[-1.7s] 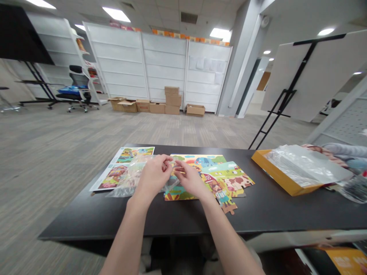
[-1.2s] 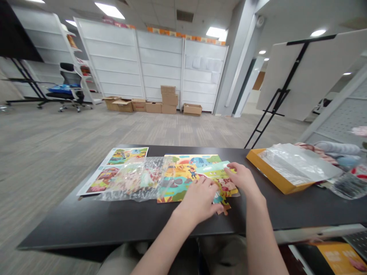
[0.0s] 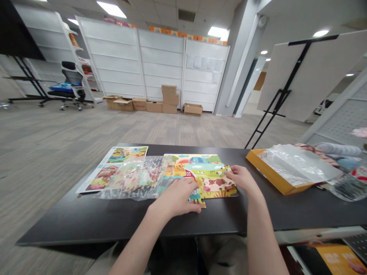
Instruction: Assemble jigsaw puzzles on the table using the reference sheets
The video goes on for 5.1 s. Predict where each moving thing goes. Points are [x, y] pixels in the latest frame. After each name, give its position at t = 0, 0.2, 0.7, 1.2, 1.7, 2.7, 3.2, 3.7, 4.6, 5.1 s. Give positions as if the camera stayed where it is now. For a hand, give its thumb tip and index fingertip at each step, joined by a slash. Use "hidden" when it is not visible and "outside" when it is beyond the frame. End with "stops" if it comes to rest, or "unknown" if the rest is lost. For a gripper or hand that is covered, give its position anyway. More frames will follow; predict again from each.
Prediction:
clear plastic bag of puzzle pieces: [135, 178] [135, 178] [135, 178] [135, 178] [135, 178] [135, 178] [119, 180] [120, 179] [133, 180] [133, 180]
green puzzle pieces: [225, 171] [226, 172] [227, 172] [227, 168] [203, 169] [192, 166] [167, 168] hidden hidden hidden
teal and brown puzzle pieces: hidden hidden hidden hidden hidden hidden hidden hidden [225, 164] [220, 183]
left hand: [202, 212]/[200, 192] [204, 206]/[200, 190] [204, 206]/[199, 190] [204, 206]/[200, 189] [201, 174]/[199, 170] [189, 170]/[190, 165] [156, 166]/[157, 155] [156, 168]/[161, 158] [194, 193]/[193, 188] [194, 193]/[193, 187]
right hand: [223, 173]/[226, 173] [224, 172]/[227, 175] [226, 172]/[227, 175] [226, 169]/[229, 169] [207, 171]/[208, 171] [196, 165]/[200, 163] [166, 167]/[175, 169] [203, 161]/[203, 160] [223, 166]/[224, 167] [222, 187]/[224, 183]

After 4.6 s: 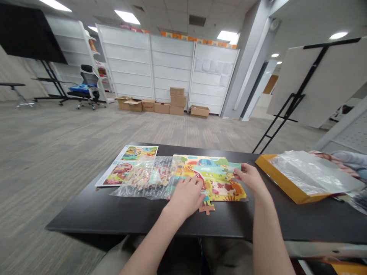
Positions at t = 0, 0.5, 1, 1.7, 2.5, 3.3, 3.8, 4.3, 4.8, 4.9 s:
clear plastic bag of puzzle pieces: [147, 178] [147, 178] [147, 178] [147, 178] [147, 178] [147, 178] [147, 178] [140, 177] [135, 176] [135, 176]
partly assembled farm jigsaw: [212, 186] [212, 187] [212, 186] [211, 186] [210, 186] [205, 182] [205, 186] stops
teal and brown puzzle pieces: [234, 168] [228, 187] [227, 189] [228, 189] [226, 186] [208, 192] [204, 179] [196, 170] hidden hidden
left hand: [204, 195]/[202, 189] [203, 195]/[202, 188] [204, 195]/[202, 189] [211, 215]/[206, 195] [209, 211]/[203, 190] [201, 200]/[204, 191] [200, 183]/[206, 175] [168, 173]/[170, 163] [166, 167]/[168, 156] [165, 166]/[168, 155]
right hand: [233, 170]/[233, 171] [231, 190]/[233, 187] [226, 194]/[230, 188] [228, 195]/[232, 188] [223, 192]/[227, 188] [211, 194]/[210, 190] [206, 180]/[208, 180] [199, 168]/[205, 167] [160, 178]/[160, 178] [164, 178]/[160, 176]

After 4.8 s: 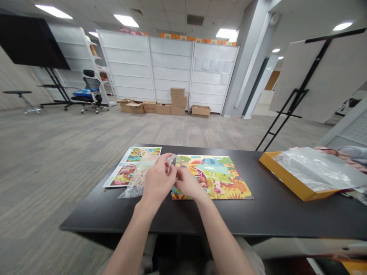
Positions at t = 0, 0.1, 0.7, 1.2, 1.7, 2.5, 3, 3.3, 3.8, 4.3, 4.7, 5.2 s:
clear plastic bag of puzzle pieces: [141, 176] [141, 176] [153, 178] [153, 178] [153, 178] [153, 178] [153, 178] [153, 178] [153, 178] [153, 178] [143, 178] [142, 178]
pink and yellow puzzle pieces: hidden hidden [219, 189] [217, 189] [221, 188] [219, 188] [221, 186] [220, 181] [214, 177] [210, 178] [194, 169] hidden
left hand: [170, 167]/[172, 156] [170, 166]/[172, 156] [206, 197]/[207, 186] [203, 191]/[206, 184] [204, 190]/[206, 186] [204, 193]/[207, 189] [208, 197]/[208, 186] [208, 193]/[209, 182] [208, 186]/[210, 167] [208, 185]/[211, 177] [171, 169]/[174, 161] [169, 166]/[175, 159]
right hand: [166, 178]/[165, 178] [169, 178]/[165, 176] [224, 182]/[223, 181] [221, 196]/[220, 188] [221, 199]/[223, 190] [218, 196]/[223, 190] [219, 195]/[221, 188] [219, 189]/[220, 177] [213, 187]/[212, 175] [213, 175]/[210, 171] [198, 168]/[200, 166] [180, 172]/[174, 167]

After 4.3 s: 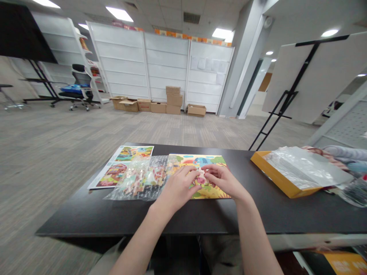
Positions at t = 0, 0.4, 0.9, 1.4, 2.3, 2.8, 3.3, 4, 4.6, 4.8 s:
clear plastic bag of puzzle pieces: [142, 178] [130, 178] [127, 178] [140, 179] stops
partly assembled farm jigsaw: [195, 181] [193, 181] [193, 181] [205, 180] [203, 181] [204, 183] [191, 191] stops
pink and yellow puzzle pieces: [200, 177] [185, 168] hidden hidden hidden hidden hidden hidden hidden hidden
blue and green puzzle pieces: hidden hidden hidden hidden [212, 181] [211, 180] [212, 175] [202, 170] [206, 170] [207, 170]
left hand: [198, 185]/[201, 176] [161, 169]/[165, 160] [158, 166]/[164, 158] [201, 189]/[201, 182] [206, 197]/[203, 187] [206, 197]/[203, 187] [208, 181]/[205, 178] [202, 170]/[197, 173] [206, 172]/[200, 173] [208, 177]/[202, 174]
right hand: [203, 174]/[201, 170] [188, 167]/[191, 165] [170, 171]/[163, 167] [224, 176]/[224, 174] [210, 181]/[216, 180] [213, 176]/[214, 178] [212, 171]/[214, 172] [204, 180]/[206, 170] [210, 167]/[215, 165] [209, 166]/[214, 166]

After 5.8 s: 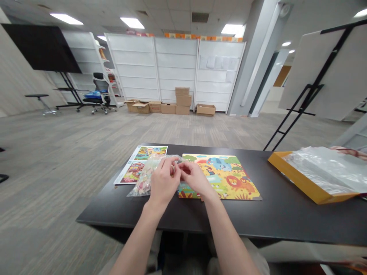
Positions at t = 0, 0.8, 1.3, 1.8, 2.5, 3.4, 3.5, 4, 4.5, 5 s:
clear plastic bag of puzzle pieces: [148, 176] [159, 177] stops
pale blue and lime puzzle pieces: hidden hidden [213, 175] [223, 175] [221, 173] [224, 172] [222, 172] [216, 172] [213, 171] [213, 172]
left hand: [174, 166]/[178, 159] [212, 198]/[205, 184] [212, 197]/[207, 184] [214, 192]/[207, 184] [212, 184]/[211, 173] [212, 199]/[207, 187] [211, 196]/[207, 189] [218, 176]/[212, 177] [213, 174]/[209, 171] [217, 174]/[214, 174]
right hand: [175, 171]/[174, 174] [218, 178]/[222, 184] [215, 177]/[218, 173] [229, 173]/[232, 170] [228, 172]/[231, 170] [224, 172]/[228, 169] [224, 171]/[228, 168] [222, 171]/[223, 167] [223, 171]/[224, 167] [218, 171]/[222, 170]

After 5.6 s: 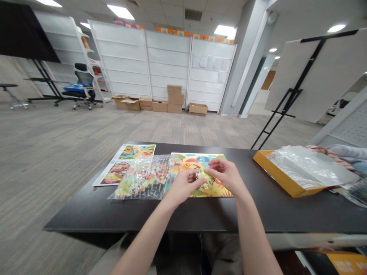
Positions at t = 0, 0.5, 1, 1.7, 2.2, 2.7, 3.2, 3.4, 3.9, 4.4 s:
clear plastic bag of puzzle pieces: [144, 178] [144, 178] [131, 177] [133, 178] [148, 169] [159, 158] [176, 147] [190, 153] [262, 160] [271, 173]
pale blue and lime puzzle pieces: [204, 173] [200, 171] [171, 170] hidden hidden hidden hidden hidden hidden hidden
left hand: [210, 180]/[205, 179] [190, 173]/[188, 161] [160, 166]/[161, 158] [168, 173]/[169, 161] [156, 178]/[159, 162] [149, 160]/[156, 157] unknown
right hand: [204, 169]/[209, 167] [204, 168]/[207, 164] [171, 169]/[178, 165] [175, 180]/[176, 169] [166, 161]/[168, 154] [149, 167]/[175, 152] [170, 180]/[173, 155] [191, 169]/[188, 156] [264, 165]/[260, 159] [281, 172]/[283, 173]

